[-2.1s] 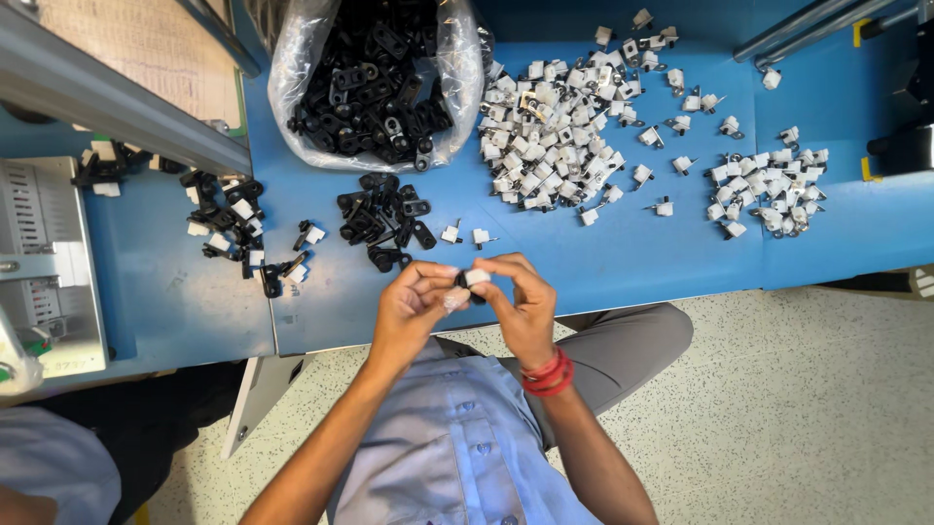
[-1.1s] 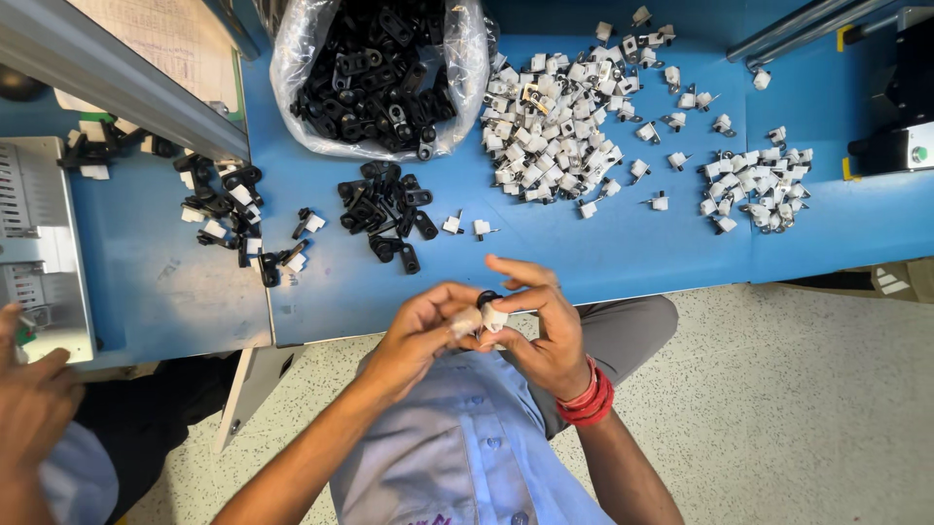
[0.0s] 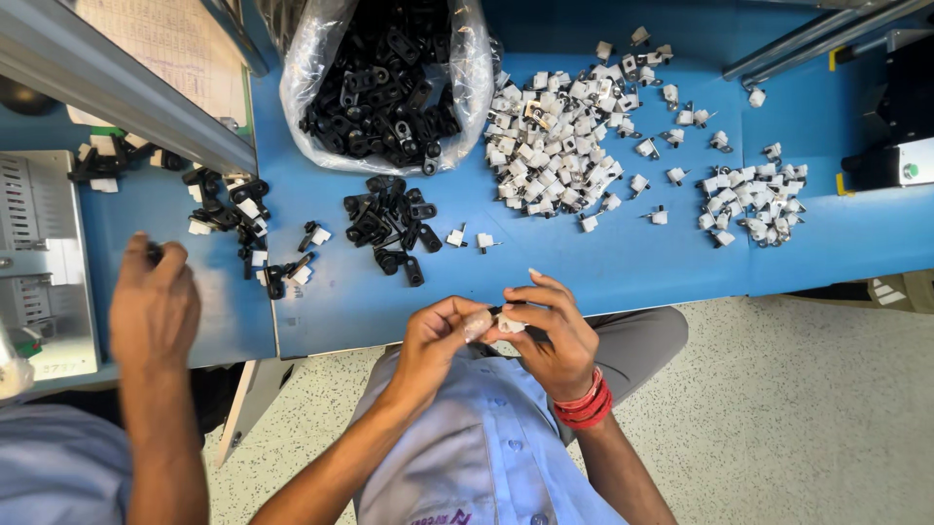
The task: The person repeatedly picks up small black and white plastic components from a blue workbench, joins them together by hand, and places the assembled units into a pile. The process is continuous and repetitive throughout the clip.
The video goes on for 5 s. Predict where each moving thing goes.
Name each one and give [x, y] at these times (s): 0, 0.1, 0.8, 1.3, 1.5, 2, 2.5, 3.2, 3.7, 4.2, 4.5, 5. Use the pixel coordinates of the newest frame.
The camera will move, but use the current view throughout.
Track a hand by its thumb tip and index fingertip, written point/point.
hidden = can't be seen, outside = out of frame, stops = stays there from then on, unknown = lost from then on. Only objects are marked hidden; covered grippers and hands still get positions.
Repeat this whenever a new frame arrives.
black plastic link: [498, 309] [495, 308] [485, 297] [498, 296] [506, 308] [318, 289] [197, 278] [197, 278] [197, 278] [197, 278] [197, 278] hidden
white plastic block with spring: [509, 324] [513, 320] [496, 320] [508, 321] [511, 337] [332, 276] [188, 267] [188, 267] [188, 267] [188, 267] [188, 267] hidden
black plastic link: [413, 271] [413, 271] [413, 271] [413, 271] [413, 271] [413, 271] [413, 271] [448, 305] [451, 353] [457, 298] [466, 304] [469, 317]
white plastic block with spring: [455, 238] [455, 238] [455, 238] [455, 238] [455, 238] [455, 238] [458, 264] [470, 314] [470, 359] [469, 301] [475, 325] [482, 327]
left hand: [483, 317]/[491, 317] [477, 314]/[486, 318] [466, 281]/[472, 289] [463, 306]/[478, 287] [485, 333]/[491, 305] [331, 289]/[314, 265] [408, 309]/[398, 286] [435, 324]/[438, 297] [442, 333]/[468, 342] [455, 319]/[447, 305] [459, 325]/[466, 302] [450, 335]/[462, 327]
right hand: [494, 327]/[518, 306] [494, 323]/[520, 304] [479, 349]/[495, 309] [482, 349]/[503, 303] [482, 361]/[510, 314] [461, 328]/[465, 286] [463, 270]/[461, 247] [466, 327]/[472, 302] [478, 356]/[464, 346] [471, 310]/[461, 283] [475, 336]/[481, 308] [468, 336]/[493, 316]

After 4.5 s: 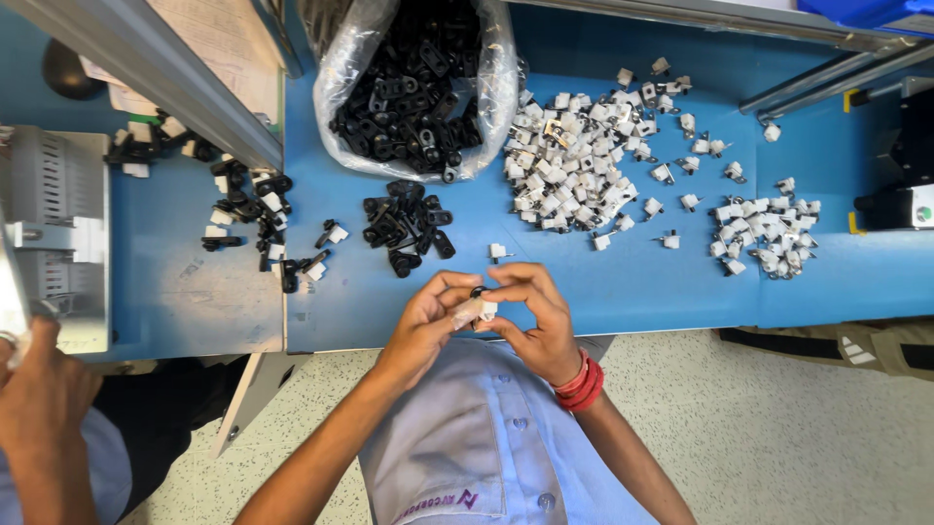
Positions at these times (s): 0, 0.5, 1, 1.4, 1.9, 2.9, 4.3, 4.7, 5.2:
black plastic link: [477, 293] [480, 305] [465, 320] [466, 327] [485, 314] [379, 287] hidden hidden hidden
white plastic block with spring: [487, 309] [495, 310] [482, 333] [468, 358] [485, 339] [386, 277] hidden hidden hidden
black plastic link: hidden hidden hidden [398, 263] [398, 263] [398, 263] [471, 326] [457, 354] [476, 363]
white plastic block with spring: [498, 251] [498, 251] [498, 251] [498, 251] [498, 251] [498, 251] [481, 307] [480, 348] [491, 342]
left hand: [469, 314]/[477, 293] [461, 322]/[472, 316] [439, 330]/[453, 326] [440, 331]/[455, 322] [468, 331]/[479, 302] [369, 301]/[371, 274] [446, 323]/[460, 303] [453, 331]/[472, 341] [463, 342]/[478, 335]
right hand: [486, 322]/[494, 293] [479, 320]/[506, 301] [462, 335]/[488, 320] [459, 373]/[474, 342] [466, 362]/[495, 322] [459, 319]/[460, 276] [487, 312]/[482, 293] [492, 342]/[486, 344] [501, 340]/[496, 335]

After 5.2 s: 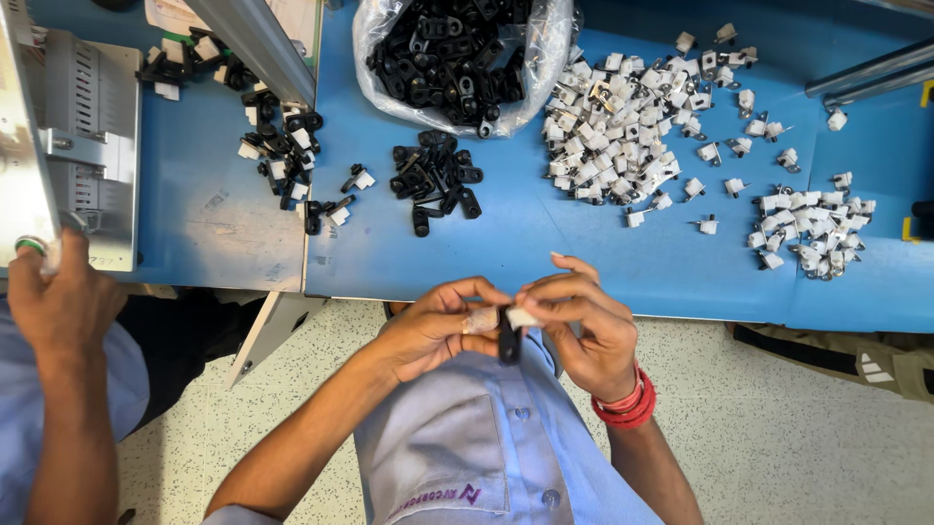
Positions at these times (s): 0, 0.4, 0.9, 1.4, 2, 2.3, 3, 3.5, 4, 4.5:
black plastic link: [508, 335] [511, 336] [515, 290] [531, 286] [507, 299] [508, 296] [508, 311] [515, 303] [480, 285] hidden
white plastic block with spring: [521, 315] [519, 320] [526, 303] [534, 300] [529, 309] [530, 305] [514, 333] [515, 327] [491, 291] hidden
left hand: [489, 312]/[504, 307] [495, 314]/[500, 306] [499, 308]/[498, 284] [486, 311]/[500, 300] [482, 306]/[495, 301] [477, 296]/[488, 295] [471, 314]/[492, 301] [489, 319]/[503, 293] [464, 293]/[473, 269] [295, 194]/[272, 168]
right hand: [532, 315]/[529, 308] [528, 318]/[523, 311] [522, 317]/[535, 283] [523, 306]/[553, 294] [511, 307]/[531, 291] [508, 308]/[537, 301] [492, 354]/[516, 318] [486, 351]/[524, 310] [491, 313]/[501, 279] [622, 225]/[633, 212]

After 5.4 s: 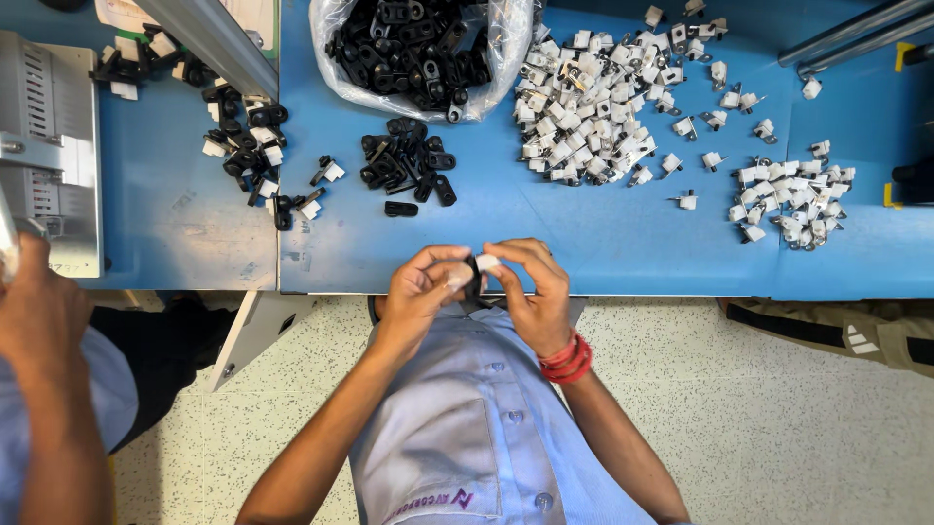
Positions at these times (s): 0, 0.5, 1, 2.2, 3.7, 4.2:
black plastic link: [473, 280] [498, 336] [496, 279] [485, 280] hidden hidden
white plastic block with spring: [487, 262] [493, 316] [495, 299] [483, 304] hidden hidden
black plastic link: [401, 209] [401, 209] [401, 209] [401, 209] [401, 209] [429, 225]
white plastic block with spring: hidden hidden hidden hidden [530, 156] [487, 255]
left hand: [457, 272]/[465, 259] [481, 319]/[480, 309] [477, 295]/[485, 276] [472, 277]/[476, 277] [281, 180]/[217, 143] [420, 249]/[425, 218]
right hand: [493, 264]/[491, 246] [521, 320]/[502, 314] [504, 305]/[515, 277] [477, 326]/[501, 290] [526, 171]/[534, 147] [490, 259]/[489, 245]

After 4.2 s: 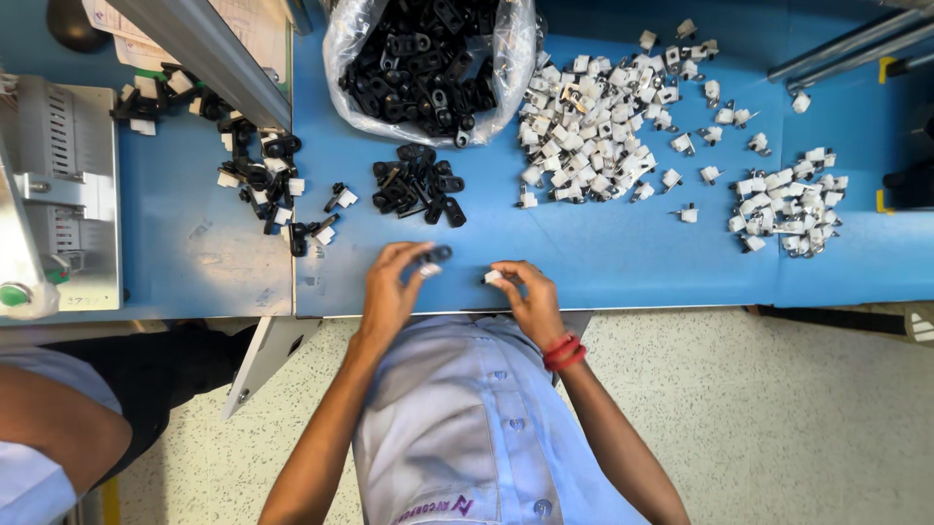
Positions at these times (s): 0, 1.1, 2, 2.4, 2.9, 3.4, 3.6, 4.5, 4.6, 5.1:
black plastic link: [435, 255] [488, 298] [517, 304] [513, 305] [502, 313] [513, 318] [518, 321] [450, 294] [328, 239] hidden
white plastic block with spring: [493, 276] [489, 290] [528, 306] [529, 319] [507, 341] [513, 336] [513, 343] [460, 278] [344, 216] hidden
white plastic block with spring: [528, 200] [528, 200] [528, 200] [528, 200] [528, 200] [528, 200] [528, 200] [528, 200] [528, 200] [476, 296]
left hand: [427, 273]/[431, 242] [467, 305]/[455, 298] [477, 316]/[489, 306] [491, 303]/[497, 299] [490, 321]/[490, 309] [478, 304]/[494, 300] [486, 322]/[500, 307] [434, 295]/[436, 264] [344, 249]/[330, 218] [442, 247]/[439, 219]
right hand: [497, 279]/[495, 265] [504, 295]/[496, 274] [510, 318]/[550, 305] [523, 309]/[537, 304] [491, 359]/[510, 324] [495, 352]/[516, 326] [498, 355]/[521, 328] [487, 295]/[487, 257] [497, 254]/[499, 224] [471, 283]/[474, 267]

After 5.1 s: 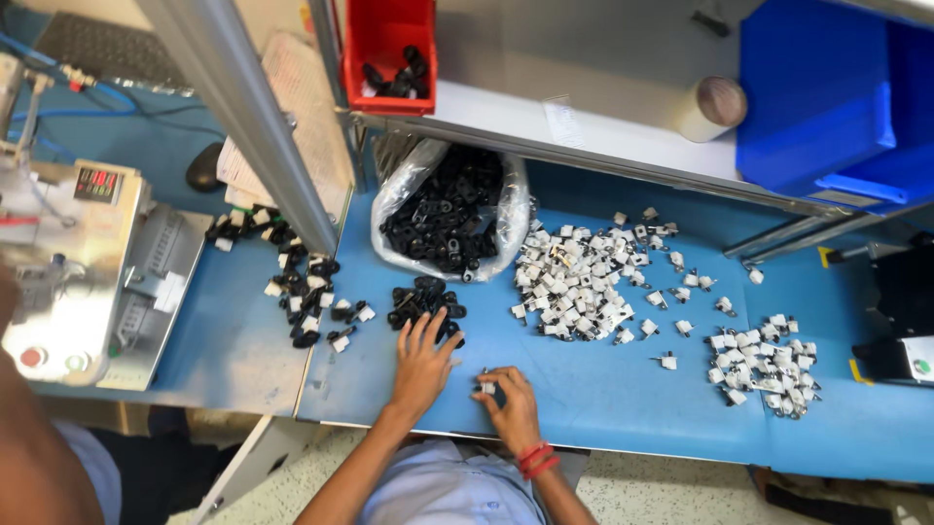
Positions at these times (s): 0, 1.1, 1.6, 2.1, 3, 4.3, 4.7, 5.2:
black plastic link: hidden hidden hidden hidden [487, 371] [480, 368] [486, 321] [441, 325]
white plastic block with spring: [487, 388] hidden hidden hidden [501, 374] [482, 392] [511, 307] [472, 284]
left hand: [456, 360]/[457, 334] [504, 242]/[514, 237] [530, 296]/[534, 295] [503, 300]/[506, 301] [475, 372]/[479, 376] [463, 380]/[475, 366] [451, 347]/[462, 334] [426, 328]/[430, 308]

